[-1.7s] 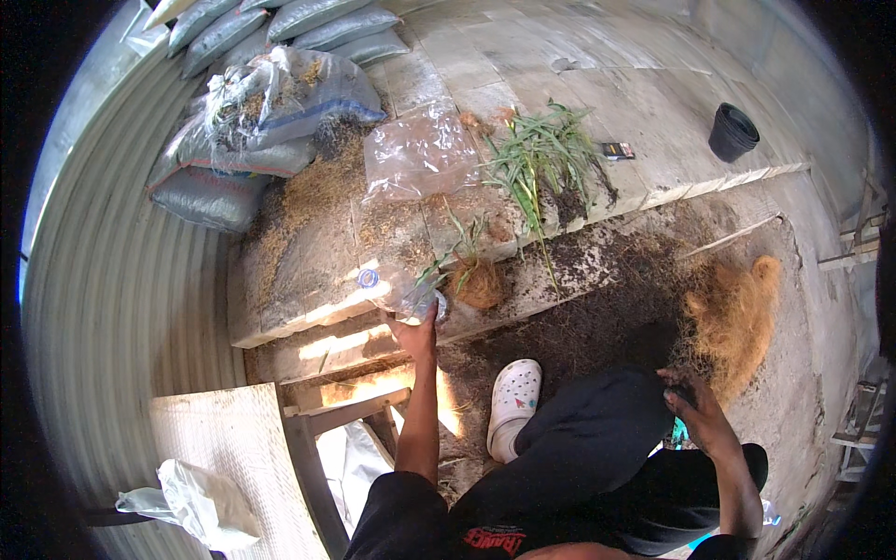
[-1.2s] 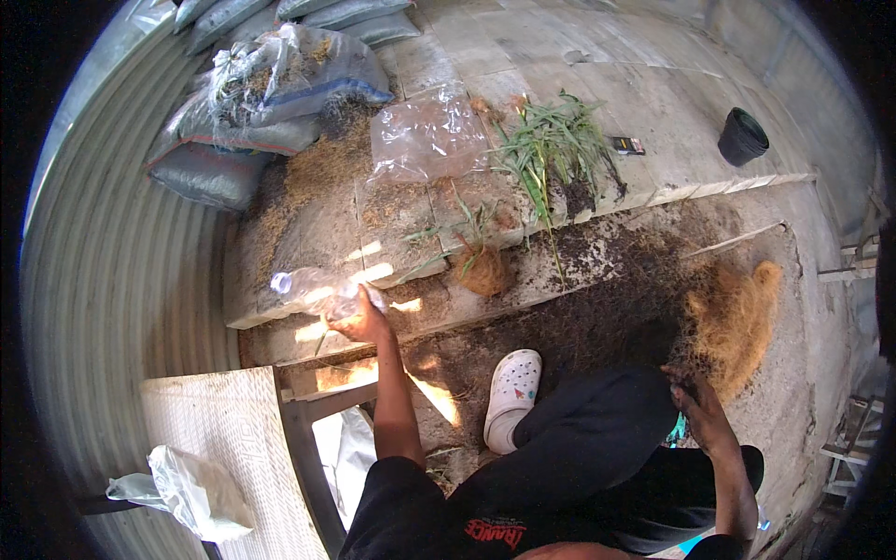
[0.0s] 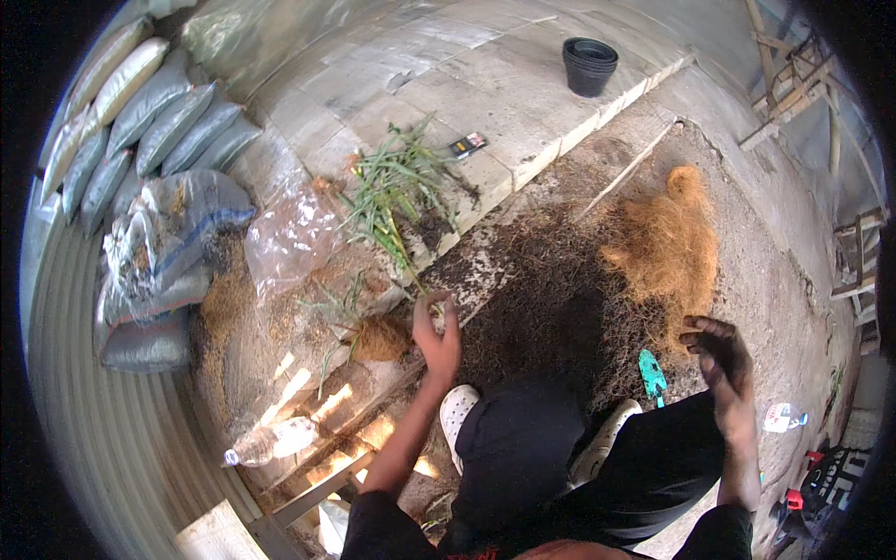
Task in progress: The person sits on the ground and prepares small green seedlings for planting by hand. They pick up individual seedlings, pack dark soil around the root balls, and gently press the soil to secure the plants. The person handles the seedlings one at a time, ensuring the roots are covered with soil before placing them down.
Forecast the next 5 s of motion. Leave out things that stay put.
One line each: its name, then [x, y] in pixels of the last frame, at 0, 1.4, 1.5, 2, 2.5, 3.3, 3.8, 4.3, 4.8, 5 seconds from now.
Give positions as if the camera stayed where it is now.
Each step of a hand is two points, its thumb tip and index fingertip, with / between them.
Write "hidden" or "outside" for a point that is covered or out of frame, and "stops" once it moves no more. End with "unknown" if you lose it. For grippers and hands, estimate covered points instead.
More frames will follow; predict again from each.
clump of dark soil: hidden hidden hidden hidden hidden [564, 344] [574, 319] [585, 291] [590, 301] [600, 289]
left hand: [448, 303]/[444, 298] [557, 332]/[551, 307] [528, 323]/[519, 300] [443, 235]/[466, 235] [404, 230]/[498, 222] [455, 316]/[485, 316] [437, 306]/[468, 302] [564, 336]/[547, 328] [566, 364]/[557, 369] [554, 382]/[538, 373]
right hand: [700, 362]/[699, 327] [575, 299]/[583, 286] [552, 300]/[571, 283] [551, 331]/[568, 311] [533, 357]/[549, 338] [558, 328]/[549, 327] [580, 305]/[570, 301] [644, 275]/[602, 257] [659, 286]/[602, 262] [666, 281]/[617, 256]

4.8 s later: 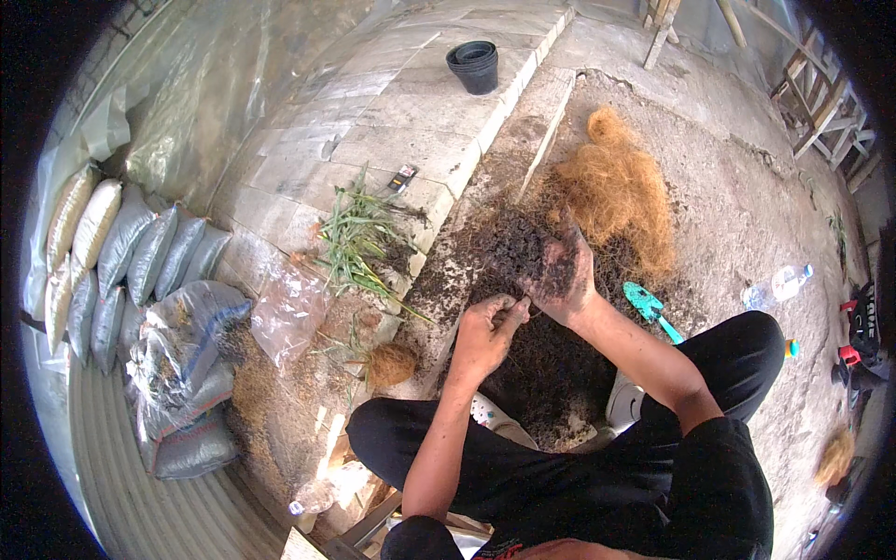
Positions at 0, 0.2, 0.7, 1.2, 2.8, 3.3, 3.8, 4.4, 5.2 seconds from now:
clump of dark soil: [519, 248] [523, 236] [521, 263] [506, 287] [437, 304] [435, 309] [447, 310] stops
left hand: [526, 306]/[524, 315] [527, 327]/[514, 327] [497, 283]/[479, 277] [432, 287]/[469, 264] [388, 287]/[442, 247] [390, 285]/[444, 247] [394, 286]/[448, 248] [386, 286]/[443, 246] [394, 289]/[439, 257]
right hand: [569, 211]/[516, 215] [576, 205]/[525, 205] [546, 234]/[525, 230] [531, 252]/[506, 252] [489, 366]/[436, 296] [489, 365]/[437, 307] [476, 358]/[455, 347] [478, 217]/[481, 163] [461, 317]/[450, 306]

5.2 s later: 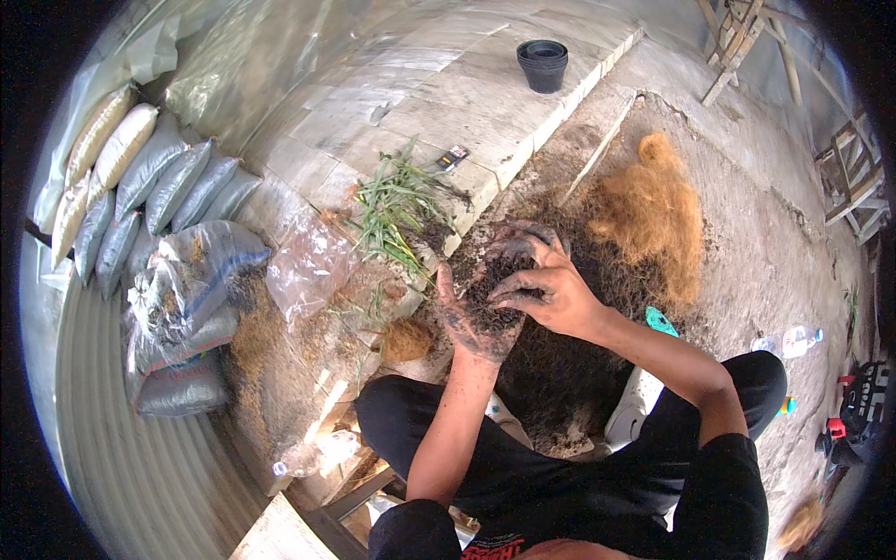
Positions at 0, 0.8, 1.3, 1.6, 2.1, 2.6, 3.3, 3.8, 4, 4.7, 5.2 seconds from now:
clump of dark soil: [493, 291] [498, 294] [488, 303] [477, 302] [467, 307] [445, 314] [451, 312] [460, 310] [463, 312] [476, 311] [500, 303]
left hand: [442, 265]/[494, 242] [444, 268]/[492, 244] [428, 267]/[495, 232] [418, 269]/[482, 231] [415, 275]/[472, 236] [407, 289]/[447, 266] [413, 285]/[451, 263] [421, 282]/[457, 261] [426, 282]/[463, 260] [444, 281]/[480, 263] [462, 282]/[503, 263]
right hand: [506, 306]/[499, 293] [512, 314]/[496, 305] [541, 190]/[537, 152] [510, 341]/[476, 257] [508, 364]/[468, 291] [539, 242]/[542, 229] [547, 304]/[550, 286] [553, 324]/[554, 309] [564, 310]/[564, 303] [557, 247]/[543, 248] [527, 302]/[503, 278]

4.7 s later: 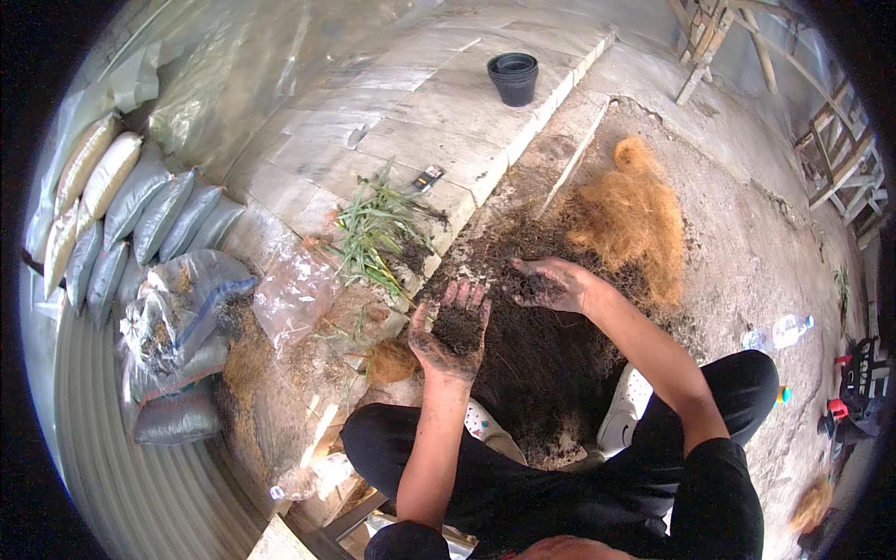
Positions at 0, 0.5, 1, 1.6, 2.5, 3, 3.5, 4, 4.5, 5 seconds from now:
clump of dark soil: [458, 329] [480, 321] [475, 316] [463, 327] [462, 325] [463, 316] [461, 311] [461, 326] stops
left hand: [424, 302]/[459, 282] [443, 301]/[482, 280] [424, 297]/[473, 268] [418, 303]/[465, 271] [415, 307]/[454, 273] [416, 303]/[463, 267] [403, 311]/[457, 268] [414, 311]/[448, 275] [410, 315]/[444, 284] [407, 313]/[451, 274]
right hand: [536, 261]/[523, 263] [505, 319]/[481, 296] [554, 271]/[558, 207] [509, 386]/[463, 317] [507, 373]/[464, 306] [503, 401]/[454, 340] [498, 432]/[453, 364] [513, 407]/[448, 342] [510, 411]/[443, 364] [509, 413]/[445, 370]

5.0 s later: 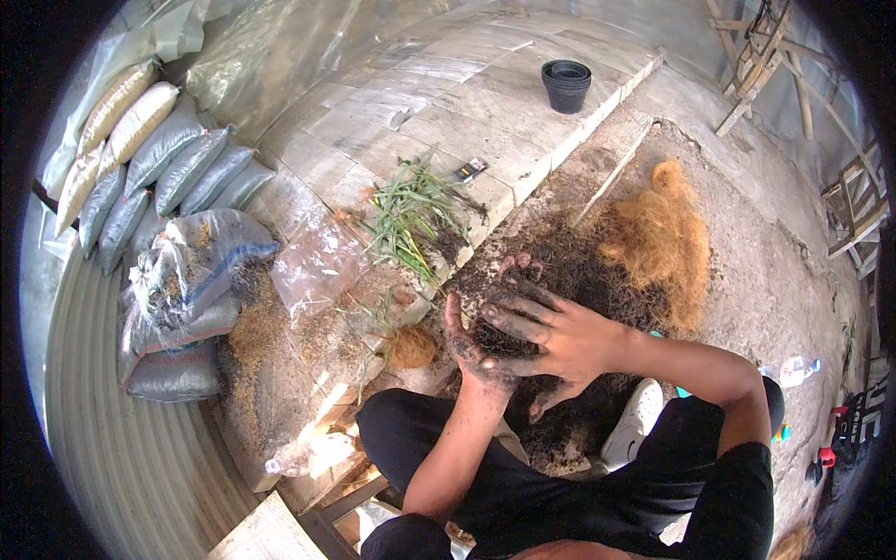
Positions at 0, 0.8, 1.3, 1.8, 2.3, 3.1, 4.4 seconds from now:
clump of dark soil: [501, 322] [491, 341] [472, 337] [479, 329] [528, 306] [598, 337] [600, 335]
green seedling: hidden hidden [466, 202] [513, 162] [617, 174] [613, 230] [609, 262]
left hand: [451, 297]/[504, 264] [442, 319]/[490, 292] [420, 321]/[468, 295] [431, 312]/[473, 282] [495, 277]/[531, 259] [589, 286]/[617, 285] [602, 301]/[607, 306]
right hand: [539, 411]/[485, 360] [521, 225]/[535, 213] [471, 225]/[475, 216] [536, 188]/[521, 185] [640, 204]/[613, 215] [629, 299]/[613, 261] [615, 297]/[619, 289]

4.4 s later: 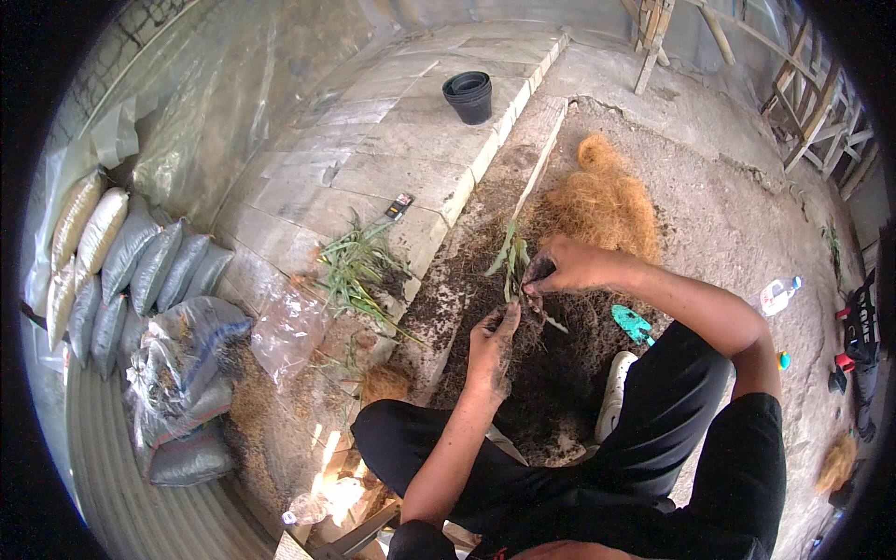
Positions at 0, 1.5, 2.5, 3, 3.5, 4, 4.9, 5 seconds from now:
clump of dark soil: [524, 333] [501, 326] [518, 333] [495, 331] [431, 323] [431, 325] [444, 324] [441, 326]
green seedling: [512, 263] [543, 218] [499, 241] [499, 259] [402, 284] stops
left hand: [513, 302]/[526, 304] [450, 294]/[495, 273] [522, 320]/[526, 307] [495, 300]/[509, 290] [406, 299]/[419, 279] [406, 300]/[416, 283] [427, 299]/[435, 284] [426, 300]/[434, 285]
right hand: [524, 295]/[534, 285] [513, 297]/[531, 294] [512, 303]/[514, 290] [530, 243]/[512, 248] [531, 333]/[543, 330] [523, 352]/[522, 335] [546, 323]/[537, 329] [547, 318]/[536, 323]

